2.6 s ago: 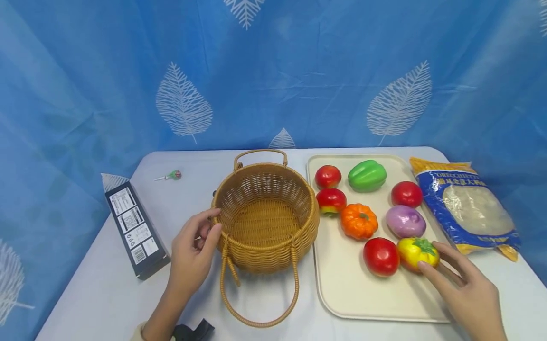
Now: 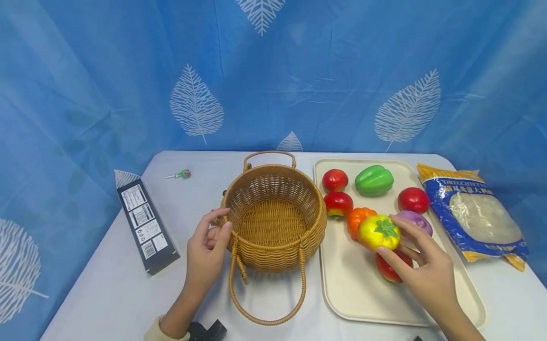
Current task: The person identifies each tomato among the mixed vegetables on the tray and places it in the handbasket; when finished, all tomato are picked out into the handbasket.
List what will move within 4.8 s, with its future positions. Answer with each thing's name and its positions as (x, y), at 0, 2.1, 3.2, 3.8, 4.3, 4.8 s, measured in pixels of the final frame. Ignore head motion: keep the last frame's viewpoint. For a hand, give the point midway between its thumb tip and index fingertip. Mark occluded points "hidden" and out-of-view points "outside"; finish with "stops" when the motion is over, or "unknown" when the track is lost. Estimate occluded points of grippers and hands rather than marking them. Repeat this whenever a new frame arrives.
yellow-red tomato with green stem: (379, 233) (293, 219) (298, 223) stops
right hand: (389, 234) (313, 207) (361, 242) (409, 248) (399, 250) (398, 250)

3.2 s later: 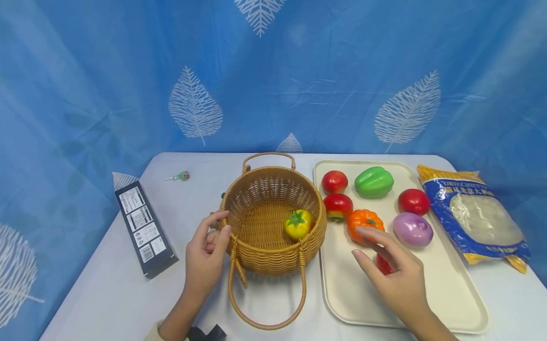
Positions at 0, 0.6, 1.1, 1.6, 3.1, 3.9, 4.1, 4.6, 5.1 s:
red tomato: (391, 263) (391, 263) (394, 265) (394, 265) (369, 261) (342, 236) (336, 229) (316, 211) (299, 210)
right hand: (362, 244) (410, 250) (399, 252) (399, 253) (372, 254) (352, 230) (345, 224) (321, 209) (301, 206)

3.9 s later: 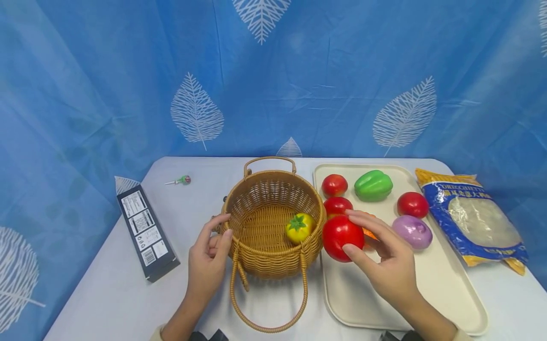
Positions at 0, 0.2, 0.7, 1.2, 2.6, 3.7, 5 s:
red tomato: (343, 238) (337, 231) (316, 213) (300, 212) (262, 210) stops
right hand: (352, 233) (345, 227) (322, 212) (302, 209) (326, 185) (342, 204) (339, 206)

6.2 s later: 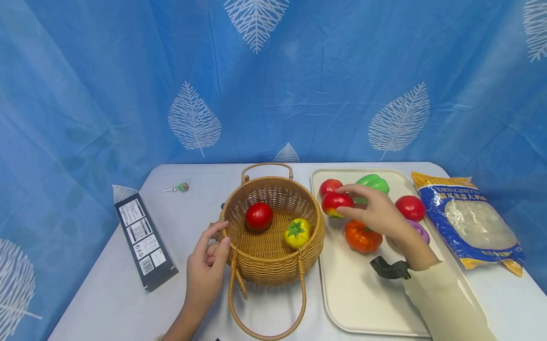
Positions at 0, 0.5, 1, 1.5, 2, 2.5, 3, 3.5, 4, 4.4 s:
red tomato with yellow shoulders: (338, 205) (337, 197) (335, 191) (323, 190) (304, 200) (286, 213) stops
right hand: (338, 201) (339, 194) (340, 188) (331, 191) (311, 204) (316, 200) (334, 186) (339, 180) (333, 182) (334, 185)

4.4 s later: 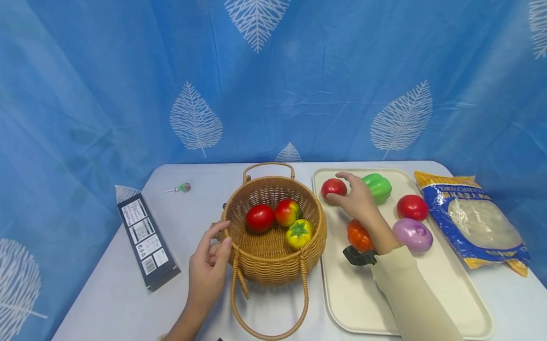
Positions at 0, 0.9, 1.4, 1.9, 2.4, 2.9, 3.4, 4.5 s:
red-yellow tomato with green stem: (334, 190) (334, 191) (335, 190) (335, 187) (333, 181) (330, 178) (324, 180) (297, 199)
right hand: (336, 185) (335, 188) (336, 187) (336, 185) (335, 179) (333, 177) (327, 178) (296, 200)

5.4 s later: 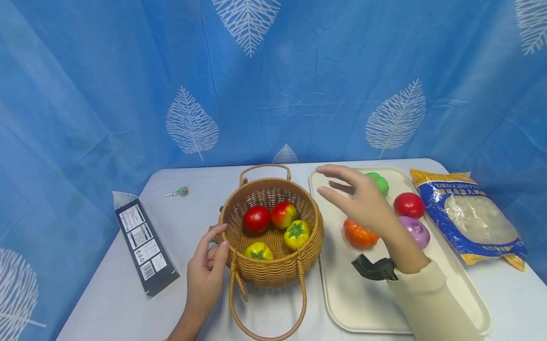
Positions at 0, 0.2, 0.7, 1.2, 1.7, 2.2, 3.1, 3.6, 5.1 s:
red tomato: (409, 206) (409, 206) (409, 206) (409, 206) (409, 206) (409, 207) (411, 189) (390, 180) (302, 217)
right hand: (321, 180) (340, 171) (380, 177) (414, 183) (411, 193) (410, 199) (414, 181) (397, 175) (309, 217)

